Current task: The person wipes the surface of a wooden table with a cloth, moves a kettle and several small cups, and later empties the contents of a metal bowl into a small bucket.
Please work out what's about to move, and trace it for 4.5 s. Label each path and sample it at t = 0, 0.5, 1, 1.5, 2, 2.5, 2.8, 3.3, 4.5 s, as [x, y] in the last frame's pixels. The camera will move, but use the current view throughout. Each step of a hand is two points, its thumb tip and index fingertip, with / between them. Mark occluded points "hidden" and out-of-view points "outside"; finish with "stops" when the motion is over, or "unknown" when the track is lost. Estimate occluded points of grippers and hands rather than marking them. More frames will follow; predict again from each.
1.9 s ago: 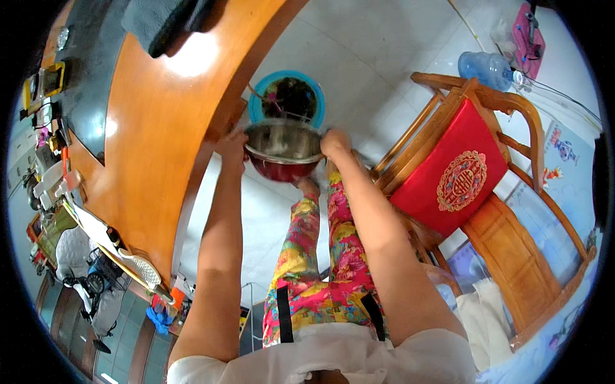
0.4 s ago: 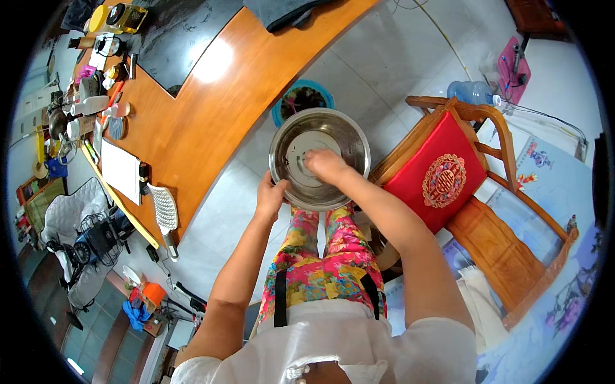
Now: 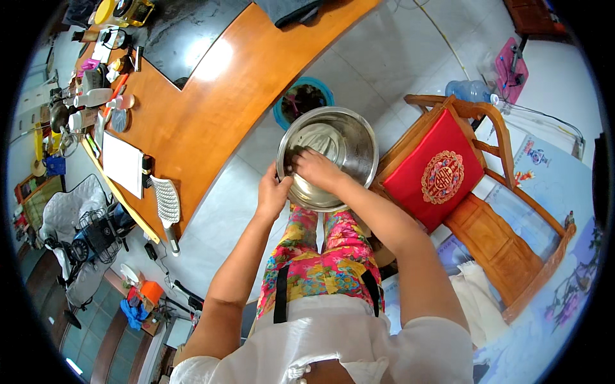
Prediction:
steel bowl with red exterior: [328, 158] [321, 150] [317, 151] [312, 154] [307, 160] [299, 156] [294, 151] [272, 154] [338, 182]
left hand: [289, 175]/[287, 158] [286, 169]/[280, 149] [280, 172]/[274, 152] [277, 172]/[269, 151] [274, 178]/[269, 162] [267, 174]/[262, 161] [269, 171]/[265, 163] [252, 183]/[256, 185] [290, 207]/[287, 190]
right hand: [302, 167]/[301, 165] [337, 146]/[335, 139] [323, 157]/[318, 153] [321, 173]/[315, 167] [309, 189]/[304, 182] [307, 195]/[308, 194] [308, 181]/[305, 178] [311, 109]/[309, 105] [399, 118]/[393, 116]

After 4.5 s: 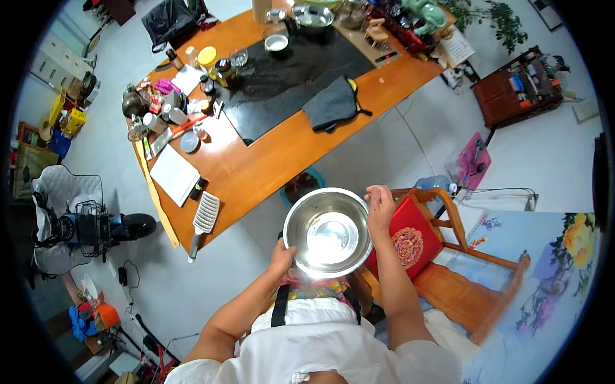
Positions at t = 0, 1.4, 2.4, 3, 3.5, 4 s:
steel bowl with red exterior: [329, 232] [266, 173] [265, 139] [319, 70] [340, 50] [342, 47]
gray and yellow cloth: [332, 105] [337, 53] [277, 85] [372, 86] [350, 125] [265, 123]
left hand: [293, 245]/[292, 234] [255, 222]/[242, 218] [253, 190]/[238, 187] [294, 99]/[287, 97] [325, 67]/[317, 68] [259, 147]/[246, 142]
right hand: [370, 185]/[367, 185] [323, 67]/[327, 52] [281, 103]/[277, 103] [368, 115]/[364, 103] [342, 152]/[333, 140] [276, 151]/[260, 140]

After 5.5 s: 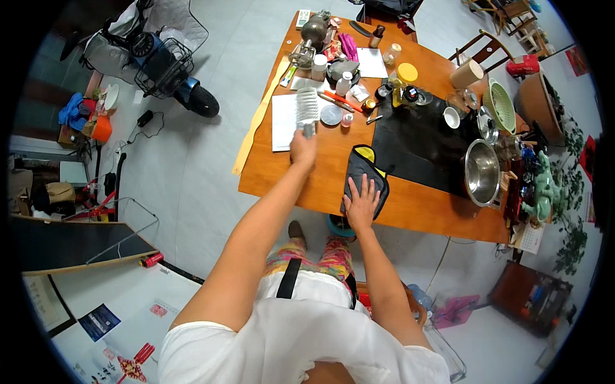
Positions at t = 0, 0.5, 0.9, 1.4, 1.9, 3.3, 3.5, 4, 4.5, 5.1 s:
gray and yellow cloth: [365, 180] [366, 176] [355, 196] [293, 178] [368, 191] [428, 228] [433, 229] [415, 226] [452, 236] [350, 227]
white vented hairbrush: [307, 109] [328, 111] stops
long wooden back scratcher: [259, 115] [259, 115] [259, 115] [270, 100] [265, 115] [272, 126] stops
left hand: [312, 130]/[303, 128] [323, 134]/[318, 124] [238, 160]/[228, 148] [263, 142]/[257, 130] [275, 142]/[269, 121] [324, 199]/[335, 183] [347, 199]/[359, 185] [348, 197]/[357, 182] [350, 195]/[360, 182] [346, 209]/[356, 198]
right hand: [345, 193]/[351, 175] [347, 188]/[352, 171] [345, 213]/[340, 200] [296, 198]/[284, 188] [354, 207]/[353, 194] [422, 217]/[435, 226] [428, 218]/[440, 230] [405, 215]/[420, 223] [449, 226]/[460, 234] [333, 222]/[355, 214]

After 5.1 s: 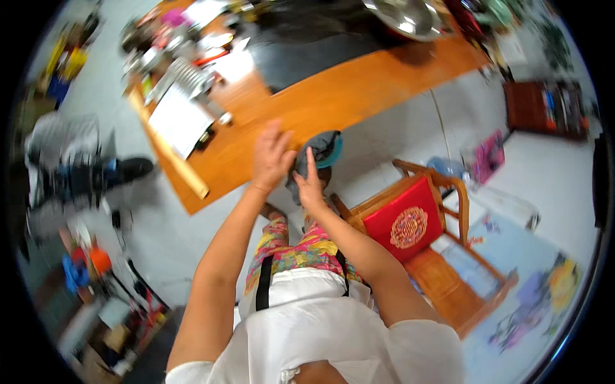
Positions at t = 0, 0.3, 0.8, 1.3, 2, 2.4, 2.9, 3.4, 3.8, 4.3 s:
gray and yellow cloth: [313, 160] [273, 225] [212, 243] [239, 193] [190, 168] [173, 137] [188, 157] [170, 121] [185, 158] [156, 94]
long wooden back scratcher: [167, 148] [167, 148] [167, 148] [167, 148] [167, 148] [167, 148] [167, 148] [167, 148] [167, 148] [159, 116]
left hand: [290, 150]/[288, 132] [253, 228]/[252, 219] [199, 244]/[203, 228] [211, 201]/[222, 180] [189, 177]/[195, 173] [173, 146]/[182, 146] [186, 167]/[200, 169] [161, 121]/[178, 121] [176, 153]/[195, 153] [149, 91]/[165, 90]
right hand: [293, 170]/[307, 144] [272, 228]/[267, 202] [220, 244]/[205, 238] [254, 119]/[263, 96] [260, 119]/[265, 97] [256, 119]/[261, 99] [259, 119]/[262, 99] [263, 131]/[266, 109] [203, 168]/[192, 148] [183, 145]/[173, 120]

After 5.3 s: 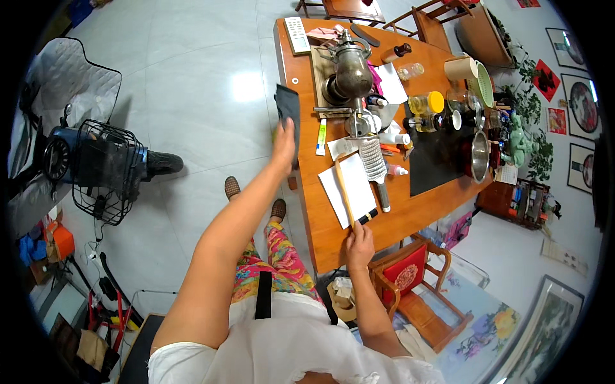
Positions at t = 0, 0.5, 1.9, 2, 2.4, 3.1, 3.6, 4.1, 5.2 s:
gray and yellow cloth: [287, 117] [291, 175] [268, 109] [269, 98] [260, 52] [284, 73] [283, 35] [280, 41] [285, 39]
long wooden back scratcher: [344, 192] [346, 209] [363, 180] stops
white remote control: [297, 35] [297, 35] [291, 33] [298, 35] [294, 28] [388, 186] [357, 191] [380, 163] hidden
small pink and white box: hidden hidden [343, 32] [343, 32] [343, 32] [343, 32] [343, 32] [343, 32] [370, 57]
left hand: [287, 116]/[291, 115] [295, 170]/[292, 170] [269, 90]/[281, 101] [273, 82]/[284, 94] [266, 44]/[276, 55] [290, 76]/[282, 70] [288, 42]/[283, 29] [289, 27]/[292, 33] [284, 37]/[285, 36]
right hand: [355, 230]/[357, 220] [345, 227]/[353, 213] [286, 44]/[296, 29] [293, 46]/[305, 29] [287, 37]/[302, 21] [370, 195]/[399, 189] [345, 201]/[369, 189] [407, 156]/[424, 142] [368, 58]/[373, 54]

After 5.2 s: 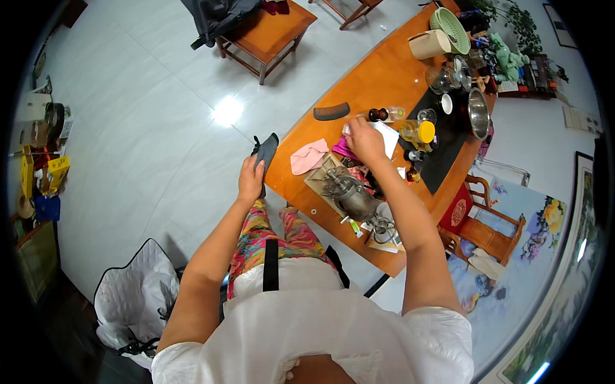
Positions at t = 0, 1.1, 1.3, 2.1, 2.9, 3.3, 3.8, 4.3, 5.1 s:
gray and yellow cloth: [262, 158] [271, 144] [276, 146] [278, 159] [278, 158] [305, 121] [323, 114] [294, 136] [304, 132]
small pink and white box: [347, 129] [375, 140] [375, 140] [375, 140] [375, 140] [375, 140] [375, 140] [375, 140] hidden
small pale pink cloth: [309, 156] [311, 141] [370, 142] hidden [402, 227] stops
dark curved comb: [332, 112] [332, 112] [332, 112] [332, 112] [314, 114] [403, 165] [369, 253] [372, 250] hidden
left hand: [261, 159]/[258, 151] [275, 144]/[271, 135] [278, 162]/[281, 145] [275, 174]/[285, 159] [270, 172]/[283, 158] [298, 134]/[312, 122] [314, 123]/[324, 112] [292, 143]/[298, 129] [296, 144]/[304, 126]
right hand: [346, 131]/[348, 124] [325, 140]/[325, 134] [385, 155]/[389, 151] [405, 192]/[409, 186] [319, 110]/[318, 105] [390, 158]/[395, 158] [372, 249]/[374, 251] [379, 248]/[379, 247] [376, 123]/[385, 117]

